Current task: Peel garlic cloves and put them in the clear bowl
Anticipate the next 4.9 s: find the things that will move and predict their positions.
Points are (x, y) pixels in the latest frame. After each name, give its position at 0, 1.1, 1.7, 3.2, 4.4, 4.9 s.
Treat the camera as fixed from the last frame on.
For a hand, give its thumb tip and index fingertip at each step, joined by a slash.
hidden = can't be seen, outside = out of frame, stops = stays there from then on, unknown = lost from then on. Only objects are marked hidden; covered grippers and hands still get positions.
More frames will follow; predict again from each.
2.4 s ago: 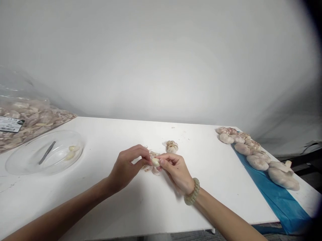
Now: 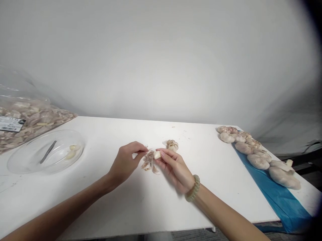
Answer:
left hand: (147, 152)/(149, 153) (150, 152)/(150, 156) (152, 156)/(154, 156) (151, 153)/(150, 155) (153, 163)/(158, 159) (152, 163)/(158, 160)
right hand: (162, 152)/(157, 150) (158, 160)/(159, 152) (158, 162)/(160, 157) (157, 159)/(159, 152) (158, 163)/(160, 152) (160, 164)/(158, 155)

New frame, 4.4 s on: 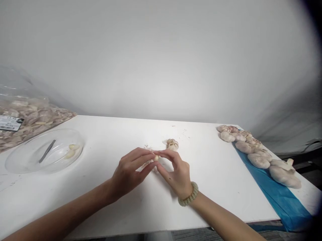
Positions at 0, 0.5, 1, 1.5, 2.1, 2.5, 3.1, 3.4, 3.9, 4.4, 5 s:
left hand: (153, 162)/(158, 158) (152, 162)/(157, 159) (153, 161)/(157, 157) (153, 160)/(155, 161) (151, 158)/(154, 161) (149, 154)/(149, 159) (148, 152)/(149, 152) (149, 154)/(153, 157) (147, 153)/(148, 158) (148, 154)/(151, 153) (151, 158)/(156, 155)
right hand: (158, 163)/(160, 151) (159, 163)/(158, 154) (159, 164)/(158, 154) (159, 165)/(157, 154) (159, 164)/(157, 154) (158, 161)/(161, 150) (159, 158)/(161, 147) (157, 162)/(159, 148) (157, 160)/(158, 149) (161, 155)/(161, 147) (157, 161)/(160, 153)

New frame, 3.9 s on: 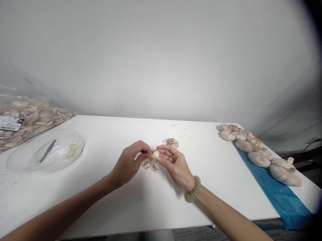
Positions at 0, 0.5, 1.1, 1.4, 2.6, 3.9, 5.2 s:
left hand: (147, 152)/(148, 157) (148, 154)/(151, 152) (151, 157)/(156, 154) (153, 157)/(154, 157) (151, 157)/(153, 159) (150, 156)/(151, 161) (149, 154)/(152, 154)
right hand: (157, 159)/(158, 148) (161, 154)/(161, 146) (157, 160)/(160, 152) (156, 162)/(158, 155) (156, 162)/(159, 155) (164, 149)/(161, 144) (159, 157)/(160, 151)

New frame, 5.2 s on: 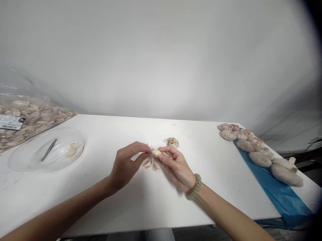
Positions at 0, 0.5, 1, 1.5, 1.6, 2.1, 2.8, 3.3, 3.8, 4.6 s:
left hand: (149, 153)/(152, 154) (150, 154)/(152, 154) (150, 154)/(153, 155) (151, 155)/(152, 156) (151, 155)/(152, 156) (151, 155)/(151, 153) (149, 155)/(153, 156) (153, 159)/(156, 152) (149, 157)/(157, 153) (155, 159)/(159, 163)
right hand: (160, 156)/(160, 151) (160, 157)/(160, 152) (159, 157)/(159, 153) (159, 157)/(161, 153) (159, 158)/(161, 153) (161, 158)/(163, 153) (160, 156)/(161, 157) (164, 151)/(159, 152) (163, 153)/(161, 155) (162, 154)/(163, 158)

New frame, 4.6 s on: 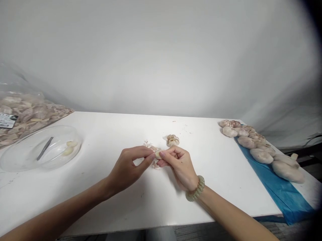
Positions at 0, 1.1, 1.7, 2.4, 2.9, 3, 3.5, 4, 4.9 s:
left hand: (154, 158)/(159, 161) (151, 155)/(152, 154) (149, 155)/(153, 155) (148, 153)/(151, 156) (145, 152)/(148, 155) (145, 152)/(148, 153) (147, 152)/(149, 153) (149, 152)/(149, 152) (149, 154)/(151, 157)
right hand: (161, 152)/(163, 156) (162, 152)/(161, 150) (159, 156)/(160, 154) (156, 161)/(160, 157) (157, 157)/(160, 156) (159, 155)/(160, 156) (160, 152)/(161, 159) (161, 150)/(163, 159) (159, 154)/(162, 163)

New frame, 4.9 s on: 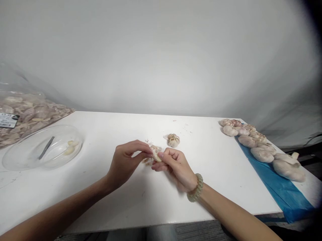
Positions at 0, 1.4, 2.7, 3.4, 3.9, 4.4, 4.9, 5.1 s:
left hand: (150, 153)/(152, 156) (149, 153)/(153, 156) (148, 154)/(152, 159) (148, 152)/(151, 155) (146, 151)/(151, 154) (148, 152)/(152, 157) (146, 148)/(148, 152) (146, 147)/(147, 150)
right hand: (159, 152)/(163, 162) (159, 153)/(162, 162) (159, 154)/(162, 163) (159, 154)/(159, 162) (158, 154)/(160, 160) (161, 151)/(162, 158) (161, 150)/(160, 152) (160, 151)/(157, 150)

